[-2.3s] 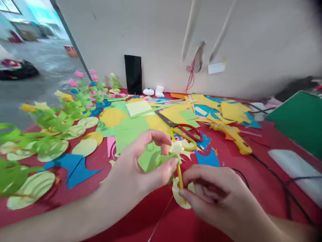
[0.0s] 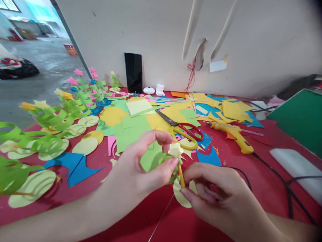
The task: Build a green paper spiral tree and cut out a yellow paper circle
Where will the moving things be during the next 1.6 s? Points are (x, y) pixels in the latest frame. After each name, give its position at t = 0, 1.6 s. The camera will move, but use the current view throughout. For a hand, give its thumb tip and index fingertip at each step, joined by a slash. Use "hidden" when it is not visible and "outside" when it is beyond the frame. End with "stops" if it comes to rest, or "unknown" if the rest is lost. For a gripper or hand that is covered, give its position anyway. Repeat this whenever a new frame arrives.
green paper spiral tree with yellow stick and star: (177, 165) (184, 146)
left hand: (173, 156)/(171, 152) (144, 127)/(150, 144)
right hand: (187, 190)/(186, 192) (211, 151)/(206, 150)

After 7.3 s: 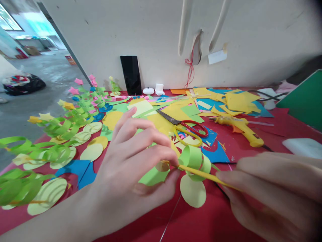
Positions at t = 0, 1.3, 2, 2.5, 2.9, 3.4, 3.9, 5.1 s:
green paper spiral tree with yellow stick and star: (191, 165) (192, 134) (191, 140) (192, 145) (186, 157) (180, 146) (181, 157) (181, 153)
left hand: (172, 163)/(174, 167) (172, 155)/(174, 160) (182, 176)/(188, 177) (183, 164)/(185, 162) (185, 167)/(191, 164) (176, 155)/(182, 157) (182, 161)/(188, 162) (182, 161)/(176, 161)
right hand: (230, 181)/(219, 192) (199, 149)/(196, 150) (193, 152)/(191, 155) (191, 166)/(194, 168) (185, 172)/(184, 176) (203, 148)/(200, 147) (189, 169)/(187, 172) (182, 175)/(184, 175)

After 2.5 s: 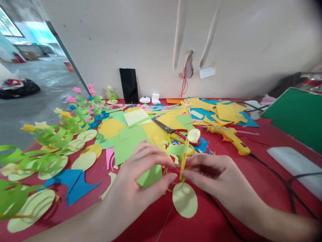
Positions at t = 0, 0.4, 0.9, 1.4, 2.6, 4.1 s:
green paper spiral tree with yellow stick and star: (182, 155) (176, 166) (171, 156) (172, 166) (173, 162) (177, 165)
left hand: (173, 172)/(175, 171) (175, 176)/(181, 173) (167, 164)/(172, 166) (173, 170)/(177, 170) (173, 170)/(167, 170) (179, 177)/(175, 175)
right hand: (181, 174)/(184, 176) (175, 181)/(175, 184) (192, 157)/(189, 157) (178, 178)/(177, 181) (173, 183)/(175, 184) (172, 186)/(175, 183)

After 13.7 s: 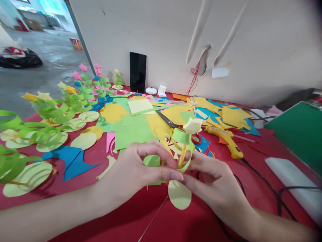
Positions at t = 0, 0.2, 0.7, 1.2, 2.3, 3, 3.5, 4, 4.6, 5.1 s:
green paper spiral tree with yellow stick and star: (183, 149) (183, 151) (187, 148) (187, 149) (177, 154) (176, 156) (179, 151) (174, 154) (171, 157) (175, 152)
left hand: (184, 177)/(175, 173) (180, 177)/(174, 174) (180, 170)/(171, 169) (180, 162)/(169, 162) (179, 168)/(169, 148) (176, 162)/(166, 149) (170, 146)/(162, 134) (166, 139)/(165, 141) (170, 143)/(164, 148) (175, 156)/(169, 141)
right hand: (176, 175)/(172, 179) (176, 174)/(172, 179) (178, 173)/(178, 182) (179, 175)/(177, 184) (174, 184)/(171, 187) (172, 190)/(171, 195) (174, 183)/(176, 189) (172, 181)/(175, 190) (173, 177)/(176, 185) (175, 176)/(178, 185)

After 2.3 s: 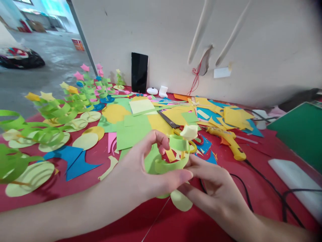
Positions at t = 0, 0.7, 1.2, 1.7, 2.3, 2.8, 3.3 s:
green paper spiral tree with yellow stick and star: (180, 155) (179, 156) (182, 152) (177, 154) (174, 157) (178, 153) (177, 154)
left hand: (183, 169)/(171, 149) (179, 163)/(169, 149) (174, 146)/(165, 135) (170, 139)/(169, 141) (173, 143)/(166, 148) (178, 156)/(172, 142) (177, 160)/(173, 140)
right hand: (177, 185)/(174, 188) (175, 192)/(175, 196) (177, 184)/(179, 190) (175, 182)/(178, 191) (176, 178)/(180, 187) (178, 177)/(181, 186) (179, 179)/(178, 188)

